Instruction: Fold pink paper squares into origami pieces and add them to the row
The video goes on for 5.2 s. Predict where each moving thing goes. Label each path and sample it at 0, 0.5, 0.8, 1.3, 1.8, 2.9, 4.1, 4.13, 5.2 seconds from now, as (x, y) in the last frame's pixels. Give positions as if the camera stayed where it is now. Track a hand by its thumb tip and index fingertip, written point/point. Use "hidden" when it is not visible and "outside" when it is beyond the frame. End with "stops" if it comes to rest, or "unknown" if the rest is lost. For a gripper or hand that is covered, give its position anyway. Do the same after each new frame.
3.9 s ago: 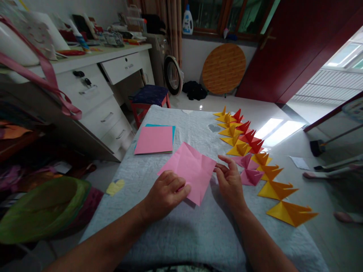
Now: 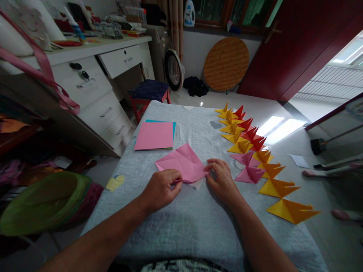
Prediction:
left hand: (180, 182)/(180, 186) (183, 185)/(184, 189) (181, 178)/(178, 182) (176, 174)/(174, 179) (176, 173)/(174, 178) (174, 171)/(172, 175) (185, 189)/(188, 180) (188, 193)/(191, 177) (194, 208)/(194, 179)

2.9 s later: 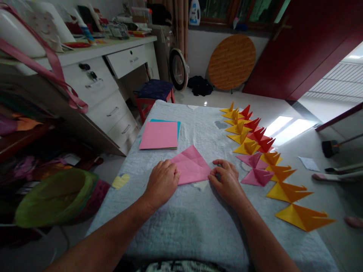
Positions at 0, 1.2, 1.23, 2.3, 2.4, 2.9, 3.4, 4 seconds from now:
left hand: (178, 171)/(176, 175) (190, 190)/(192, 180) (193, 193)/(195, 178) (198, 209)/(198, 180) (198, 209)/(198, 180) (199, 208)/(198, 179) (183, 210)/(184, 185) (176, 212)/(174, 190)
right hand: (211, 175)/(211, 179) (212, 175)/(211, 178) (212, 175)/(211, 178) (216, 176)/(214, 178) (215, 176)/(214, 178) (209, 188)/(198, 182) (194, 197)/(189, 183) (196, 202)/(194, 183)

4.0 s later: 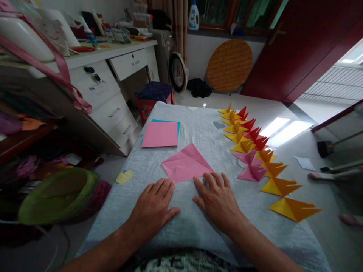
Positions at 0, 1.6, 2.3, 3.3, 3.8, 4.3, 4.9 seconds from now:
creased pink paper square: (188, 164) (200, 159) (202, 152) (200, 156) (202, 153) (200, 154) (198, 161)
right hand: (195, 197)/(193, 179) (223, 169)/(219, 172) (228, 168)/(224, 161) (215, 163)/(218, 159) (213, 167)/(215, 159) unknown

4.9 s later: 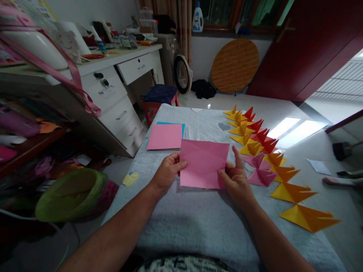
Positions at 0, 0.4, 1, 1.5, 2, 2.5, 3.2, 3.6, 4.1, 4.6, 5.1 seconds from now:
creased pink paper square: (204, 164) (197, 150) (201, 158) (199, 164) stops
left hand: (190, 163)/(189, 159) (194, 165)/(192, 164) (184, 160)/(178, 146) (192, 173)/(184, 149) (190, 186)/(203, 182) (195, 192)/(202, 192) (193, 188)/(196, 191) (196, 185)/(195, 189) (193, 177)/(191, 179) (189, 173)/(187, 177) (188, 172)/(185, 176)
right hand: (218, 170)/(232, 148) (218, 169)/(213, 163) (214, 172)/(211, 164) (217, 168)/(222, 158) (219, 165)/(223, 159) (232, 170)/(227, 163) (219, 179)/(212, 177) (218, 178)/(214, 179) (218, 176)/(215, 178) (218, 175)/(217, 180) (217, 175)/(218, 180)

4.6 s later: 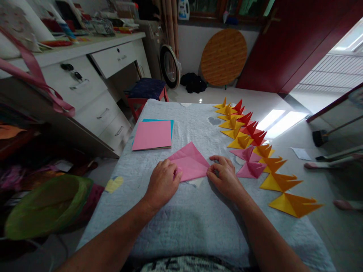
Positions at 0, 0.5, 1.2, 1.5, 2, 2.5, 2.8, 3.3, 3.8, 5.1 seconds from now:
left hand: (179, 172)/(177, 176) (178, 170)/(176, 175) (178, 170)/(176, 174) (177, 170)/(176, 173) (179, 172)/(182, 171) (197, 200)/(198, 176) (197, 202)/(198, 177) (198, 201)/(197, 176) (199, 200)/(197, 177) (202, 205)/(200, 179)
right hand: (209, 172)/(209, 176) (209, 171)/(209, 176) (208, 171)/(209, 176) (208, 171)/(209, 176) (208, 171)/(210, 176) (210, 170)/(211, 175) (218, 167)/(217, 169) (215, 173)/(212, 173) (213, 171)/(212, 174) (205, 197)/(199, 181)

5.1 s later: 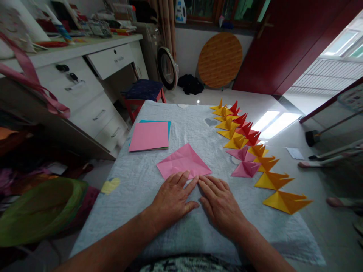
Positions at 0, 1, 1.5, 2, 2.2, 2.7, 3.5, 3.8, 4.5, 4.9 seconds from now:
creased pink paper square: (184, 163) (184, 164) (183, 163) (183, 164) (183, 164) (184, 164) (190, 160) (194, 151) (189, 152) (193, 149)
left hand: (198, 204)/(197, 178) (197, 203)/(197, 179) (187, 206)/(186, 182) (175, 208)/(171, 187) (174, 207)/(171, 188) (170, 205)/(170, 188) (161, 160)/(162, 149) (166, 151)/(168, 148) (175, 155)/(180, 153) (181, 172)/(184, 154)
right hand: (202, 197)/(196, 181) (208, 181)/(198, 173) (199, 183)/(189, 183) (180, 201)/(178, 181) (190, 197)/(187, 179) (212, 184)/(212, 179) (203, 169)/(199, 175) (207, 168)/(202, 174) (203, 162)/(205, 152) (205, 158)/(207, 152)

